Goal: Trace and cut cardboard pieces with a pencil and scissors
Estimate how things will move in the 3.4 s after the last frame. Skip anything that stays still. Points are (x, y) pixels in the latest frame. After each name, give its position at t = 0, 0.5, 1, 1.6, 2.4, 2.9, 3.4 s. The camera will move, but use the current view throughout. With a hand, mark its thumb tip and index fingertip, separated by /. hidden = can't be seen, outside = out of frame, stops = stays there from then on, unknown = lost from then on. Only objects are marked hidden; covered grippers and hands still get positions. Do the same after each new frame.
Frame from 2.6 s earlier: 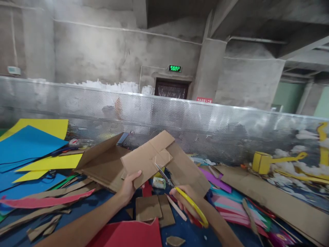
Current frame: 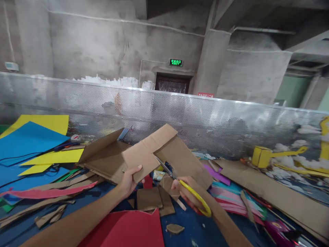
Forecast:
scissors with yellow and red handles: (183, 185) (197, 169) (205, 171) (203, 171) (200, 176) (188, 175) (172, 164)
large notched cardboard sheet: (167, 152) (162, 154) (164, 159) (157, 184) stops
small cardboard piece with traced outline: (169, 185) (169, 185) (169, 185) (162, 198) (151, 163) (157, 159) (147, 156)
left hand: (142, 166)/(143, 166) (139, 165)/(139, 164) (135, 160)/(139, 160) (157, 213)/(172, 208) (154, 163)/(153, 162) (158, 156)/(157, 158) (149, 151)/(149, 152)
right hand: (172, 180)/(174, 191) (193, 171)/(196, 168) (198, 172)/(201, 170) (195, 174)/(199, 172) (194, 177)/(196, 174) (182, 175)/(185, 180) (166, 161)/(164, 168)

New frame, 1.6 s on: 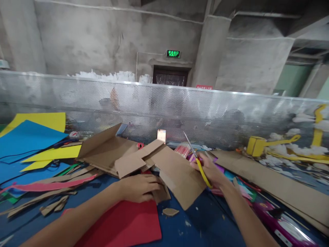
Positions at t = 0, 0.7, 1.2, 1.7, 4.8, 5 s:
scissors with yellow and red handles: (197, 161) (194, 165) (183, 165) (169, 156) hidden hidden
small cardboard piece with traced outline: (158, 187) (148, 156) (154, 152) (145, 150) (147, 153) (147, 153)
left hand: (153, 200)/(167, 194) (150, 155)/(150, 154) (154, 149)/(154, 150) (146, 145)/(147, 145) (149, 146)/(150, 149) (149, 147)/(150, 150)
right hand: (190, 164)/(194, 162) (189, 167)/(192, 164) (177, 165)/(181, 169) (162, 153)/(161, 160) unknown

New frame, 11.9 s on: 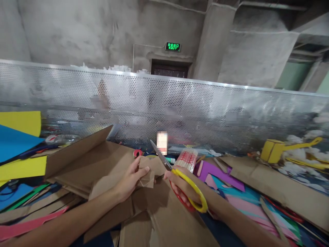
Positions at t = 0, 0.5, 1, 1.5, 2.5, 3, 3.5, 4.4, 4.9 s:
scissors with yellow and red handles: hidden (177, 174) (178, 170) (169, 176) (176, 177) (177, 177) stops
small cardboard piece with traced outline: (148, 173) (153, 185) (153, 179) (148, 173) (139, 164) stops
left hand: (150, 167)/(150, 162) (158, 182)/(159, 178) (157, 183)/(157, 174) unknown

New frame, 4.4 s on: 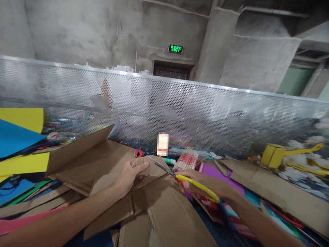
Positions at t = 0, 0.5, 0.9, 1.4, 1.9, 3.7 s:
scissors with yellow and red handles: (180, 178) (180, 179) (179, 178) (180, 179) (179, 178) (183, 169)
right hand: (183, 184)/(185, 190) (178, 184)/(184, 192) (180, 184)/(181, 191) (179, 184)/(182, 192) (174, 181)/(183, 191) (174, 164)/(174, 172)

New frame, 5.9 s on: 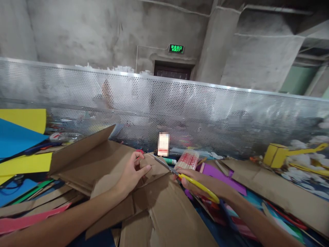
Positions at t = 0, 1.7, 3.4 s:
right hand: (178, 179)/(178, 184) (179, 183)/(183, 189) (174, 183)/(181, 190)

